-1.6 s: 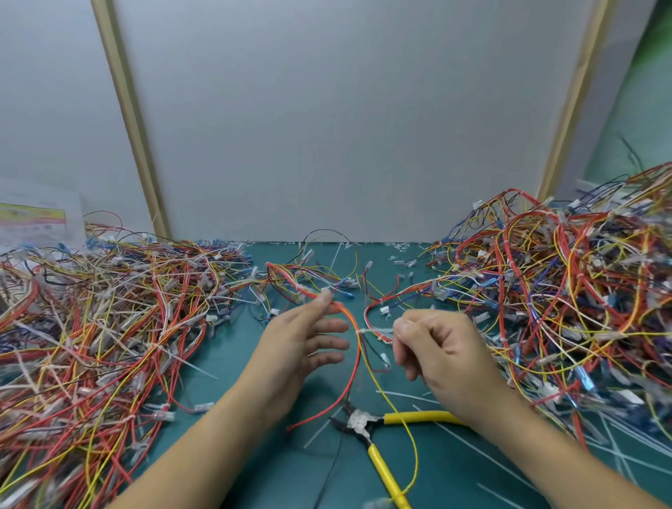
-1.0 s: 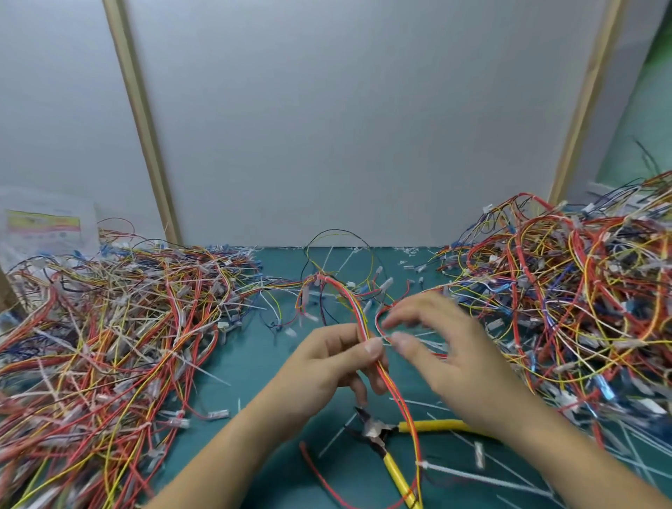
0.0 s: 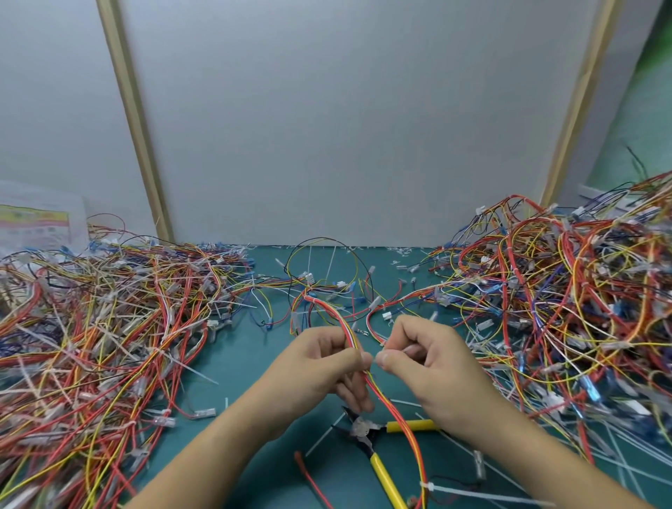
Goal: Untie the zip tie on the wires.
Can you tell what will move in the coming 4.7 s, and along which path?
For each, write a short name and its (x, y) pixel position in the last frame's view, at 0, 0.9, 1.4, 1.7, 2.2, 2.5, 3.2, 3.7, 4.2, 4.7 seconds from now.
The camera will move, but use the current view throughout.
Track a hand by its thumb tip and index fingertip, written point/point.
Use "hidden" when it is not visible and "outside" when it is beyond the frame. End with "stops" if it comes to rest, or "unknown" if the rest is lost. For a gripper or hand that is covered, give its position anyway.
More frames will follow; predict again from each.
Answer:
multicolored zip-tied wire bundle: (351, 336) (351, 337) (361, 352) (356, 363) (354, 367) (361, 365) (351, 367) (355, 376) (346, 376) (356, 381)
left hand: (370, 358)/(365, 366) (352, 324)/(361, 341) (369, 344)/(361, 364) (367, 363)/(354, 373) (359, 364)/(350, 379) (344, 309)/(322, 354) (366, 333)/(361, 353) (371, 344)/(363, 363) (359, 348)/(358, 360) (314, 285)/(313, 317)
right hand: (378, 351)/(400, 362) (404, 312)/(397, 317) (373, 348)/(378, 355) (368, 355)/(375, 371) (373, 359)/(401, 385) (379, 365)/(410, 385) (380, 340)/(381, 345) (374, 352)/(385, 370) (371, 350)/(376, 366) (371, 360)/(366, 370)

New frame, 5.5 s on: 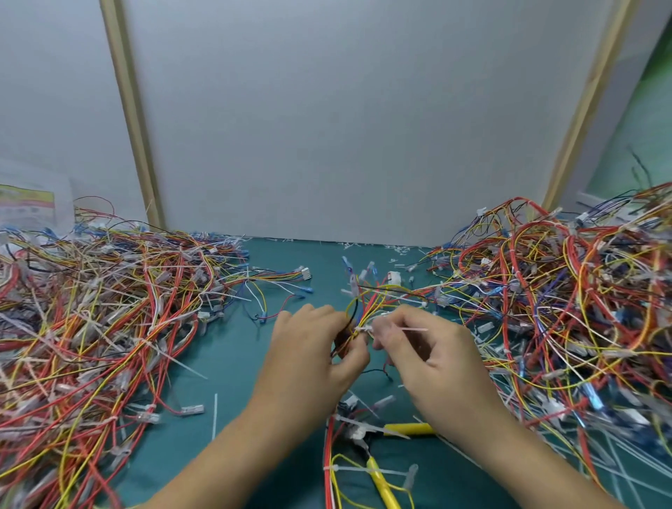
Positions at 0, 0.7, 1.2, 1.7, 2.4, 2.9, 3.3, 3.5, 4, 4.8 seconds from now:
multicolored zip-tied wire bundle: (341, 352) (333, 364) (333, 366) (325, 365) (349, 344) (356, 330) (345, 366) (355, 368) (370, 368) (378, 375)
left hand: (369, 335)/(349, 349) (354, 323)/(359, 338) (356, 326)/(359, 333) (343, 324)/(345, 334) (364, 324)/(366, 315) (354, 316)/(337, 331) (304, 277)/(303, 300) (316, 299)/(313, 357) (348, 338)/(357, 370) (363, 345)/(360, 336)
right hand: (374, 322)/(375, 349) (374, 337)/(369, 355) (381, 333)/(374, 363) (395, 317)/(401, 297) (380, 328)/(386, 320) (384, 332)/(387, 332) (431, 294)/(435, 298) (441, 290)/(447, 295) (447, 287)/(454, 289) (380, 336)/(359, 332)

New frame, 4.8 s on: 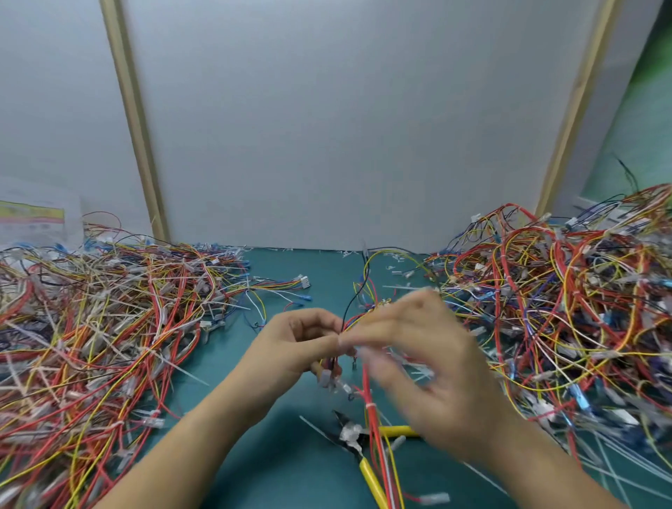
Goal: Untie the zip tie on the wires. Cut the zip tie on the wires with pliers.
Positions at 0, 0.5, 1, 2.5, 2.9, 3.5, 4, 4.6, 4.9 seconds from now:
multicolored zip-tied wire bundle: (366, 378) (360, 321) (364, 325) (309, 286) (315, 282) (327, 281) (341, 290) stops
yellow-handled cutting pliers: (370, 444) (370, 444) (370, 444) (370, 444) (435, 411) (379, 350) (377, 364) (380, 363) (385, 365)
left hand: (354, 351)/(352, 341) (357, 353)/(358, 338) (350, 349)/(354, 344) (315, 293)/(327, 306) (320, 307)/(332, 291) (329, 316)/(333, 287) (339, 324)/(341, 300) (343, 328)/(347, 305) (349, 328)/(348, 305)
right hand: (366, 340)/(347, 338) (355, 359)/(358, 345) (364, 357)/(374, 370) (384, 467)/(359, 392) (431, 425)/(427, 385) (388, 349)/(366, 367) (383, 356)/(354, 378) (380, 344)/(356, 378) (390, 358)/(362, 386)

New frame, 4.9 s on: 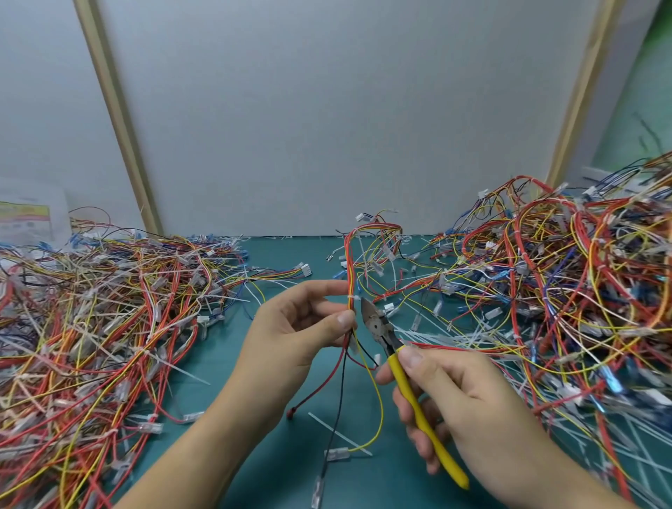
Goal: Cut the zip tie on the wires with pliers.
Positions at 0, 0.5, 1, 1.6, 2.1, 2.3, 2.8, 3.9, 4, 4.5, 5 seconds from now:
multicolored zip-tied wire bundle: (351, 278) (407, 323) (383, 349) (350, 317) (357, 318) (357, 318) (356, 318) (363, 318) stops
yellow-handled cutting pliers: (399, 356) (435, 315) (404, 340) (396, 353) stops
left hand: (357, 317)/(354, 291) (396, 397)/(401, 355) (386, 327)/(360, 345) (353, 318)/(358, 333) (354, 318)/(362, 328) (357, 318)/(363, 327) (353, 317)/(359, 333) (360, 322)/(362, 336) stops
right hand: (405, 349)/(375, 380) (414, 334)/(404, 329) (385, 373)/(378, 356) (393, 343)/(367, 390) (399, 339)/(367, 391) stops

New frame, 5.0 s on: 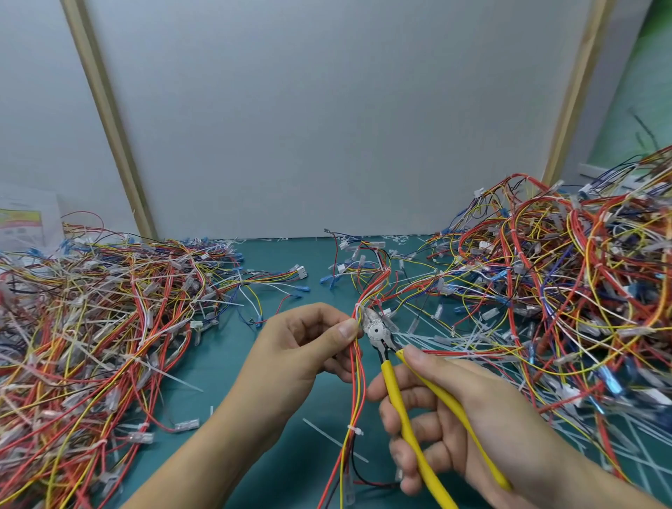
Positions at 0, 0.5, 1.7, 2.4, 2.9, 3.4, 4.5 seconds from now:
multicolored zip-tied wire bundle: (357, 320) (351, 318) (347, 360) (366, 355) (374, 354) (365, 350) (354, 341)
yellow-handled cutting pliers: (394, 360) (423, 332) (383, 388) (416, 333) (434, 319) (412, 358) (399, 373)
left hand: (358, 325)/(356, 340) (353, 325)/(357, 339) (354, 335)/(357, 348) (385, 362)/(375, 362) (384, 382)/(381, 364) (374, 362)/(373, 346) (358, 332)/(362, 306)
right hand: (395, 348)/(362, 402) (417, 338)/(378, 358) (371, 421)/(358, 396) (391, 370)/(395, 361) (406, 359)/(412, 340) (401, 342)/(387, 399) (393, 360)/(375, 413)

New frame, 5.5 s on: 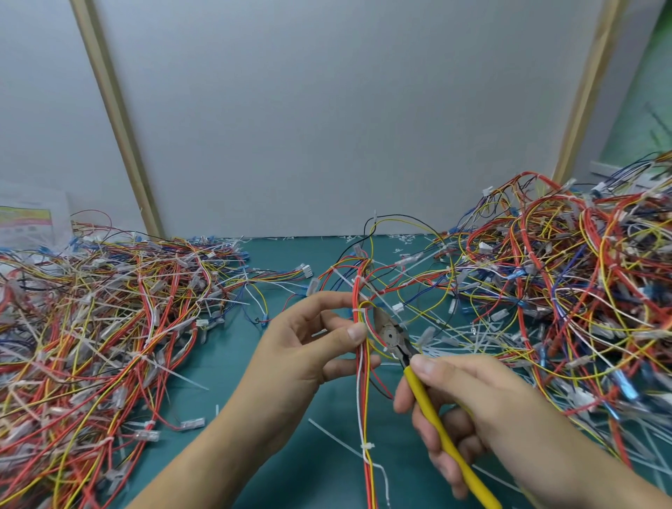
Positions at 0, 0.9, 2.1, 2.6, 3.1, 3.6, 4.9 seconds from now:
multicolored zip-tied wire bundle: (361, 341) (414, 365) (382, 387) (357, 348) (364, 352) (366, 354) (387, 371)
yellow-handled cutting pliers: (415, 369) (448, 322) (435, 331) (409, 364) (403, 377) (403, 379) (448, 325)
left hand: (365, 334)/(370, 309) (323, 283)/(328, 327) (388, 382)/(390, 378) (356, 326)/(359, 310) (363, 331)/(365, 306) (365, 334)/(366, 307) (348, 329)/(352, 328)
right hand: (395, 347)/(395, 410) (422, 347)/(417, 348) (405, 369)/(408, 356) (397, 365)/(387, 406) (397, 372)/(382, 415) (396, 374)/(381, 417) (418, 346)/(414, 355)

